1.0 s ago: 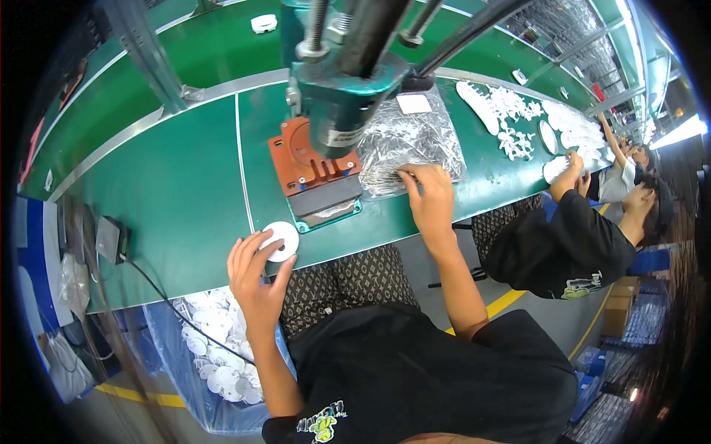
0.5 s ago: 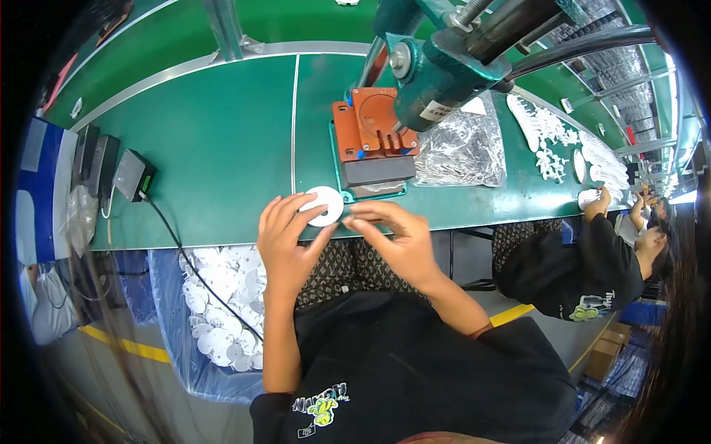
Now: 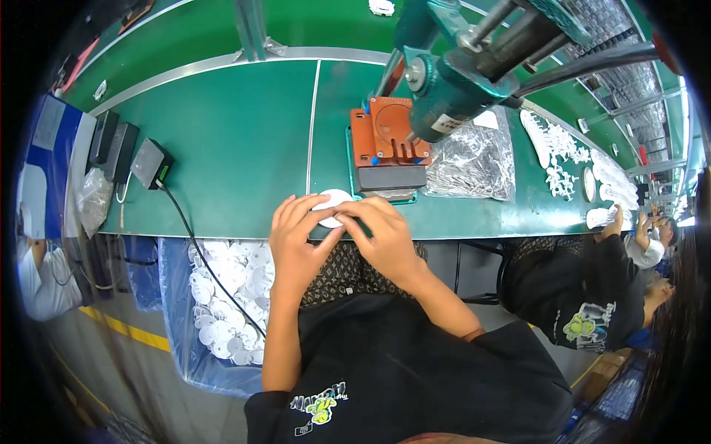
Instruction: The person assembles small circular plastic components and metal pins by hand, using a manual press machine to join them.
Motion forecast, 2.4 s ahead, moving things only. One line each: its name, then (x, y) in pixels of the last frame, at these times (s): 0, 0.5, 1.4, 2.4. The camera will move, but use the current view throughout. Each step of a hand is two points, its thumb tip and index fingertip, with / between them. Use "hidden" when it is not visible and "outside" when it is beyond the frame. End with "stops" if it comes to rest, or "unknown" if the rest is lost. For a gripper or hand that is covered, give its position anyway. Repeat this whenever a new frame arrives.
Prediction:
white plastic disc: (333, 206) (391, 158) (397, 137) (534, 186)
metal press lever with red knob: (594, 62) (594, 62) (537, 179) outside
left hand: (338, 227)/(332, 212) (392, 186)/(387, 161) (387, 150)/(384, 115) (408, 250)/(412, 229)
right hand: (342, 223)/(345, 211) (403, 220)/(403, 207) (591, 303)/(546, 318) (525, 190)/(531, 178)

